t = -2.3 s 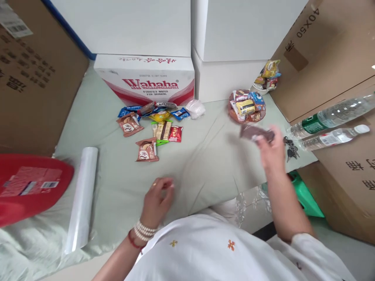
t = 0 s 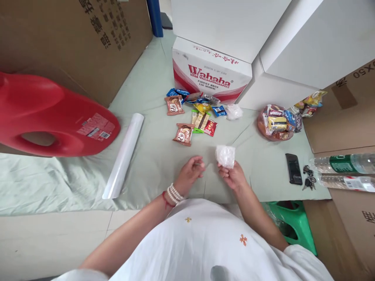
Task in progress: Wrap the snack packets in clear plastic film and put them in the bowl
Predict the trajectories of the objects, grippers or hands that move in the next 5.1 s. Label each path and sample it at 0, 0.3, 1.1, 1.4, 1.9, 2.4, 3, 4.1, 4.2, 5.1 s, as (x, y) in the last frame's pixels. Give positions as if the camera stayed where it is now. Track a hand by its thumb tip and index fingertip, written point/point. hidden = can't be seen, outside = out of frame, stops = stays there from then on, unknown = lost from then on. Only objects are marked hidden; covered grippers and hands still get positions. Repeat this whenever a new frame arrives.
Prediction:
clear plastic film sheet: (225, 155) (215, 167) (214, 174) (213, 170) (206, 167) (201, 175) (210, 170) (214, 171) (215, 174) (210, 174)
left hand: (205, 164)/(203, 161) (211, 169)/(207, 166) (205, 165)/(202, 168) (202, 167)/(199, 171) (175, 150)/(172, 154) (178, 159)/(180, 157) (191, 154)/(192, 163) (193, 169)/(196, 155) (193, 172)/(195, 156) (195, 176)/(195, 159)
right hand: (221, 166)/(221, 162) (222, 168)/(222, 169) (225, 169)/(221, 175) (215, 168)/(214, 170) (235, 172)/(234, 174) (218, 170)/(217, 170) (236, 178)/(233, 177) (238, 160)/(236, 165) (245, 166)/(243, 170) (191, 119)/(200, 117)

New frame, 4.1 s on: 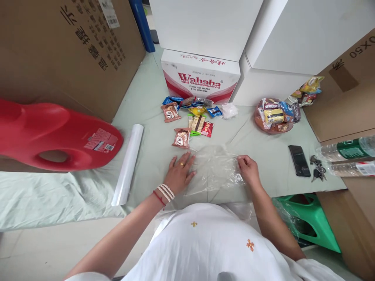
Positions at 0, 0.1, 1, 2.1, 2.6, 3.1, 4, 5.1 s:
clear plastic film sheet: (214, 170) (216, 173) (211, 174) (211, 174) (211, 174) (211, 174) (204, 157) (211, 167)
green-edged snack packet: (197, 126) (197, 126) (190, 122) (246, 165) (209, 165) (215, 166) (221, 164) (213, 165)
left hand: (194, 171)/(196, 157) (194, 173)/(195, 158) (196, 177)/(196, 161) (197, 177)/(193, 159) (194, 178)/(191, 159) (181, 191)/(185, 193) (211, 173)/(220, 165) (195, 166)/(191, 167)
right hand: (237, 157)/(237, 162) (245, 162)/(245, 167) (188, 123)/(197, 119) (247, 171)/(251, 167) (216, 166)/(210, 161) (236, 188)/(230, 187) (214, 148)/(213, 137) (221, 178)/(213, 170)

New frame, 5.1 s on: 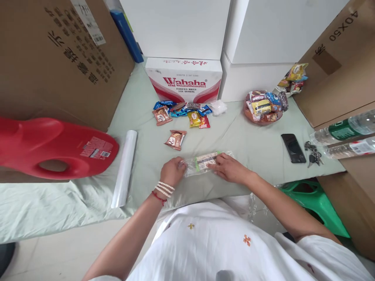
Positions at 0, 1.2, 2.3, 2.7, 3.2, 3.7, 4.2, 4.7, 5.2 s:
clear plastic film sheet: (204, 163) (204, 161) (272, 85) (262, 98) (284, 113) stops
green-edged snack packet: (206, 162) (205, 158) (272, 85) (262, 98) (284, 113) stops
reddish bowl of snacks: (263, 110) (263, 110) (263, 110) (263, 110) (265, 112) (266, 114) (273, 117) stops
left hand: (188, 164)/(185, 165) (208, 165)/(204, 161) (172, 191)/(174, 182) (173, 191)/(175, 180) (173, 192)/(176, 180) (173, 191)/(176, 181) (173, 190)/(175, 181) (173, 191)/(176, 182) (168, 191)/(172, 186)
right hand: (214, 172)/(207, 166) (211, 163)/(206, 165) (274, 87)/(274, 83) (263, 100)/(269, 99) unknown

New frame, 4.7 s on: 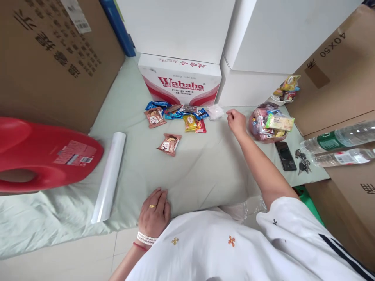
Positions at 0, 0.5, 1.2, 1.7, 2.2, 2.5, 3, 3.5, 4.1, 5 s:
clear plastic film sheet: hidden (216, 112) (220, 168) (209, 179) (203, 173) (199, 177) (198, 178) (197, 169) (205, 173) (199, 165)
left hand: (165, 200)/(168, 190) (159, 201)/(164, 196) (204, 178)/(203, 179) (203, 184)/(199, 187) (199, 185)/(194, 187) (195, 184)/(190, 187) (166, 176)/(163, 179) (171, 167)/(167, 169) (185, 178)/(185, 182) (178, 176)/(178, 178)
right hand: (229, 115)/(225, 114) (227, 114)/(228, 115) (223, 172)/(226, 175) (216, 177)/(220, 180) (212, 175)/(212, 182) (203, 179)/(206, 183) (230, 172)/(231, 174) (228, 166)/(230, 167) (194, 177)/(197, 181) (207, 179)/(205, 179)

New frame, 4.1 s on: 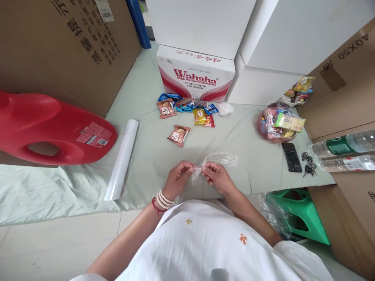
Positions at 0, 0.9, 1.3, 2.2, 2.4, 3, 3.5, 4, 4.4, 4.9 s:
clear plastic film sheet: (212, 165) (205, 156) (206, 155) (208, 157) (207, 160) (207, 162) (205, 166) (209, 164) (212, 160) (216, 162)
left hand: (193, 167)/(193, 171) (187, 164)/(186, 167) (187, 165)/(185, 168) (199, 163)/(196, 170) (200, 165)/(198, 171) (181, 157)/(181, 160) (191, 155)/(190, 164) (182, 152)/(188, 157) (192, 160)/(201, 154) (202, 163)/(203, 152)
right hand: (202, 167)/(204, 172) (214, 170)/(212, 170) (207, 160)/(208, 163) (213, 165)/(213, 169) (215, 163)/(215, 158) (235, 157)/(234, 164) (213, 156)/(214, 153) (235, 142)/(235, 146) (233, 140)/(232, 143) (247, 143)/(248, 140)

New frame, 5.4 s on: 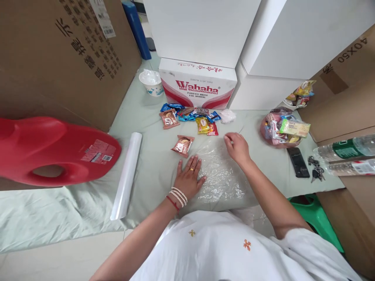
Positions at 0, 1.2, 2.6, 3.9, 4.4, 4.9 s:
clear plastic film sheet: (220, 173) (220, 173) (217, 154) (225, 160) (221, 159) (217, 156)
yellow snack packet: (203, 126) (203, 126) (223, 160) (223, 158) (220, 158) (216, 154)
left hand: (205, 176)/(202, 160) (191, 199)/(200, 185) (208, 164)/(217, 160) (214, 156)/(216, 160) (215, 159)/(209, 150) (222, 169)/(221, 158)
right hand: (224, 137)/(223, 136) (242, 191)/(236, 187) (218, 147)/(219, 137) (218, 171)/(213, 171) (232, 158)/(230, 157) (221, 162)/(218, 151)

